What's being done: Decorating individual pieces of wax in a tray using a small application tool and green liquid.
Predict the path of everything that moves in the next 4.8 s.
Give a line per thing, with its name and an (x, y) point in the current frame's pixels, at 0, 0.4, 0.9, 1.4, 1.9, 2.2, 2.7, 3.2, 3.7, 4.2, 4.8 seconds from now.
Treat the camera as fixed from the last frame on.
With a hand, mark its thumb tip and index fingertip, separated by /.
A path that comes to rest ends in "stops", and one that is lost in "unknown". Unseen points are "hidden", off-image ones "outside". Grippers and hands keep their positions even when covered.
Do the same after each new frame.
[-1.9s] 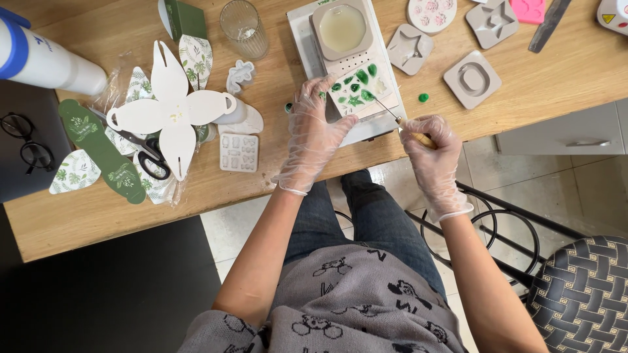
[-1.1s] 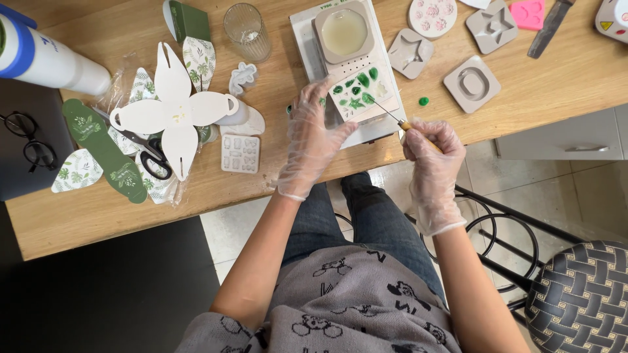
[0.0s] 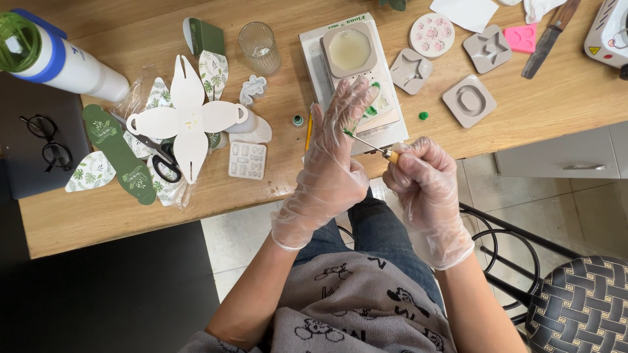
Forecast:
wooden-handled metal needle tool: (391, 156) (406, 153) (405, 153) (408, 149) (428, 133) (412, 127) stops
left hand: (345, 169)/(372, 89) (346, 167)/(373, 91) (349, 170)/(381, 93) (356, 173)/(387, 87) (367, 141)/(350, 76) (363, 138)/(343, 90) (361, 135)/(344, 91) stops
right hand: (404, 162)/(402, 156) (421, 153)/(416, 147) (418, 158)/(421, 155) (421, 152)/(424, 149) (437, 140)/(436, 129) (410, 135)/(419, 124) (416, 139)/(415, 133) (420, 136)/(424, 129) (422, 132)/(423, 126) stops

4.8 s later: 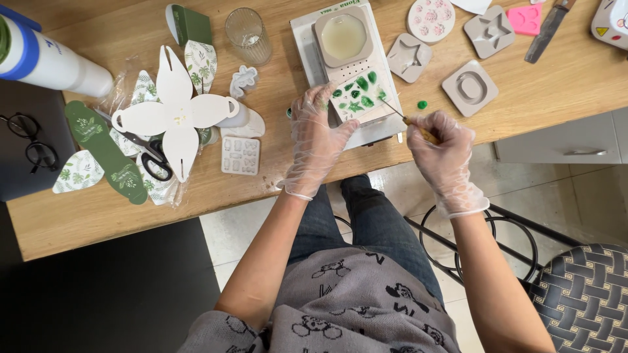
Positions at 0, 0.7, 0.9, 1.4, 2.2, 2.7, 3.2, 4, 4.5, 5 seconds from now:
wooden-handled metal needle tool: (409, 122) (405, 120) (405, 118) (406, 121) (409, 115) (408, 115) (416, 82) (407, 65) (409, 70) (417, 78)
left hand: (357, 127)/(336, 87) (357, 127)/(337, 85) (356, 127)/(337, 86) (356, 127)/(336, 86) (355, 128)/(335, 86) (355, 128)/(335, 86) (353, 126)/(334, 85) (355, 126)/(332, 77) (413, 83)/(404, 71) (373, 114)/(346, 61)
right hand: (415, 125)/(413, 122) (412, 124)/(411, 122) (409, 123)/(407, 119) (412, 124)/(411, 119) (417, 120)/(415, 119) (415, 118)/(415, 119) (419, 78)/(426, 74) (408, 59)/(416, 54) (423, 84)/(416, 24) (410, 71)/(410, 73)

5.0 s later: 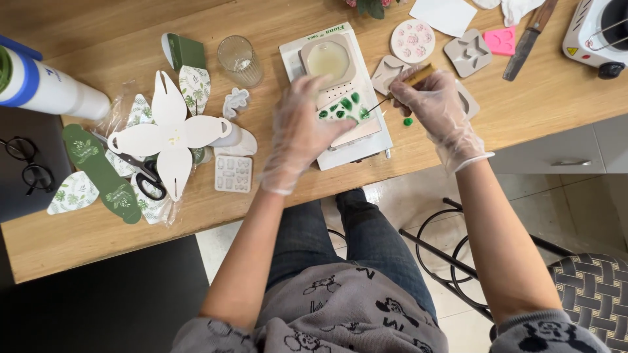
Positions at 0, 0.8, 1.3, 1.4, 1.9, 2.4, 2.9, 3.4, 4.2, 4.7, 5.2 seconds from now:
wooden-handled metal needle tool: (397, 90) (395, 90) (379, 59) (380, 54) (385, 67) (394, 82) (404, 122) (395, 122) (394, 134) (392, 129) (393, 124)
left hand: (357, 125)/(329, 76) (344, 146)/(319, 101) (343, 145)/(322, 103) (343, 146)/(322, 104) (343, 146)/(322, 104) (344, 146)/(322, 105) stops
right hand: (390, 84)/(391, 86) (395, 81)/(395, 81) (368, 49)/(373, 56) (367, 44)/(375, 50) (378, 54)/(382, 60) (394, 74)/(395, 70) (396, 117)/(402, 116) (396, 118)/(397, 122) (391, 125)/(390, 132) (386, 124)/(387, 133) (391, 119)/(392, 126)

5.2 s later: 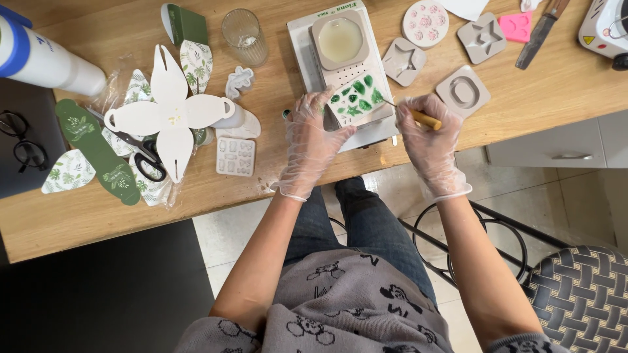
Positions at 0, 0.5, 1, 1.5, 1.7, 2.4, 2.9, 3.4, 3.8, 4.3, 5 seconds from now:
wooden-handled metal needle tool: (406, 111) (413, 108) (410, 119) (387, 120) (387, 117) (390, 116) (395, 114) stops
right hand: (404, 105)/(405, 112) (404, 98)/(404, 106) (405, 108)/(405, 118) (384, 112)/(385, 116) (381, 112)/(383, 116) (382, 108)/(384, 112) (386, 106)/(386, 112) (391, 107)/(391, 113) (392, 106)/(393, 112) (393, 105)/(396, 111) (399, 107)/(402, 114)

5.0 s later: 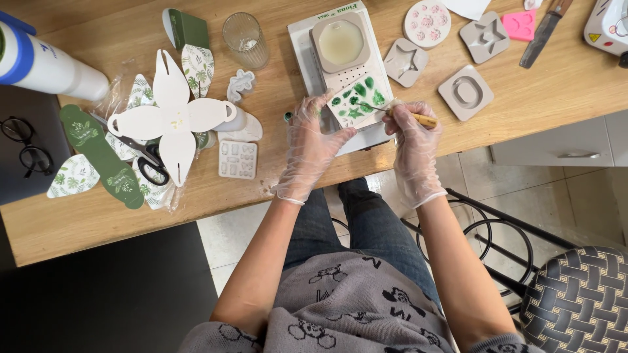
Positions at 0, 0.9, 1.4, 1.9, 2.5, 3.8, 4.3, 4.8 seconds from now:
wooden-handled metal needle tool: (396, 114) (399, 110) (420, 109) stops
right hand: (397, 107)/(401, 113) (404, 103)/(409, 109) (423, 100)/(430, 110) (418, 102)/(423, 110) stops

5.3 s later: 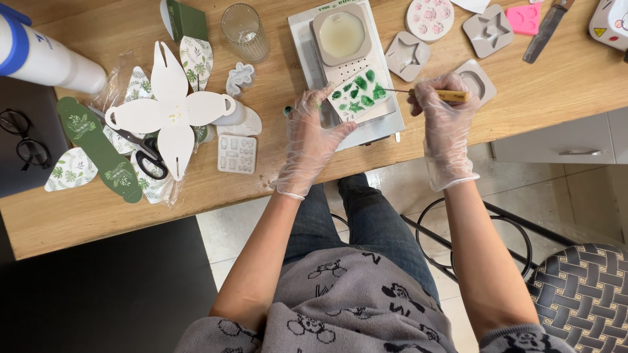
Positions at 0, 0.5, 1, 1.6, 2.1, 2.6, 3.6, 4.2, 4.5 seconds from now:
wooden-handled metal needle tool: (419, 93) (418, 92) (427, 90) (428, 91) (426, 91) (422, 92) (373, 103) (444, 106) (430, 109)
left hand: (358, 129)/(335, 87) (357, 129)/(335, 87) (358, 129)/(334, 90) (357, 129)/(334, 89) (356, 128)/(334, 88) (356, 129)/(333, 88) (356, 129)/(330, 86) (324, 150)/(296, 117) (320, 161)/(298, 136)
right hand: (417, 88)/(418, 94) (418, 87)/(420, 93) (426, 86)/(429, 92) (428, 84)/(431, 91) (426, 85)/(429, 93) (423, 84)/(428, 91) (362, 95)/(366, 101) (461, 106)/(458, 100) (441, 109)/(443, 108)

